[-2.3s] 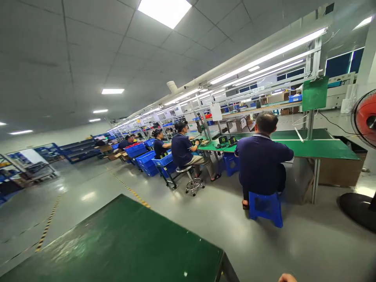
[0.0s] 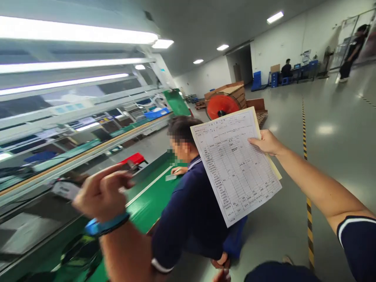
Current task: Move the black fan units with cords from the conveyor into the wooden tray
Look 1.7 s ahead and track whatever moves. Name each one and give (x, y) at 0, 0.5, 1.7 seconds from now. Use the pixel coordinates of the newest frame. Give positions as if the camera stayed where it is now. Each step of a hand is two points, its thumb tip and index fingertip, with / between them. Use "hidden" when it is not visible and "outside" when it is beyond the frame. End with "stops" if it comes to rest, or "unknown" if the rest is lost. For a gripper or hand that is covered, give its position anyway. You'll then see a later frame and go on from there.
printed paper forms: (236, 164) (296, 140) (331, 96)
right hand: (246, 138)/(243, 135) (307, 135)/(304, 135) (341, 93)/(342, 94)

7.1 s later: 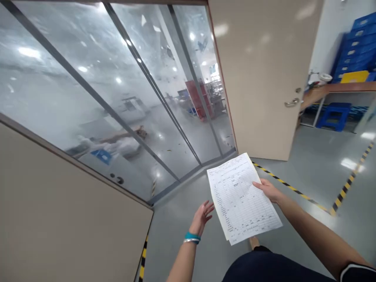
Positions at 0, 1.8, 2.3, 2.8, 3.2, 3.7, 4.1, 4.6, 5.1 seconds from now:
printed paper forms: hidden (185, 103) (196, 97) (211, 92) (225, 87) (235, 83) (241, 81) (242, 80) (243, 78)
left hand: (204, 205)/(210, 204) (184, 102)/(185, 104) (195, 96)/(196, 97) (209, 90)/(210, 92) (223, 87)/(224, 88) (233, 82)/(234, 83) (239, 80)/(240, 81) (241, 79)/(241, 81) (242, 78)/(242, 79)

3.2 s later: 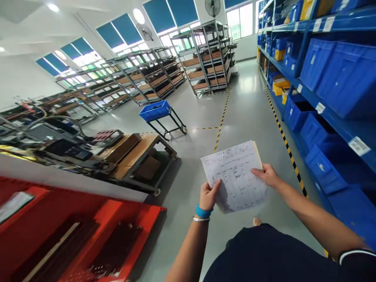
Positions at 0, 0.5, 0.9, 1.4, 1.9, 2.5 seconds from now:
printed paper forms: (235, 176) (211, 102) (208, 87) (190, 80) (180, 75) (161, 75)
left hand: (219, 183)/(220, 180) (202, 98)/(203, 103) (200, 84)/(200, 88) (185, 79)/(186, 82) (176, 74)/(177, 77) (158, 75)/(158, 77)
right hand: (251, 172)/(248, 170) (220, 101)/(221, 105) (214, 86)/(214, 89) (193, 77)/(194, 80) (183, 74)/(184, 76) (164, 74)/(165, 75)

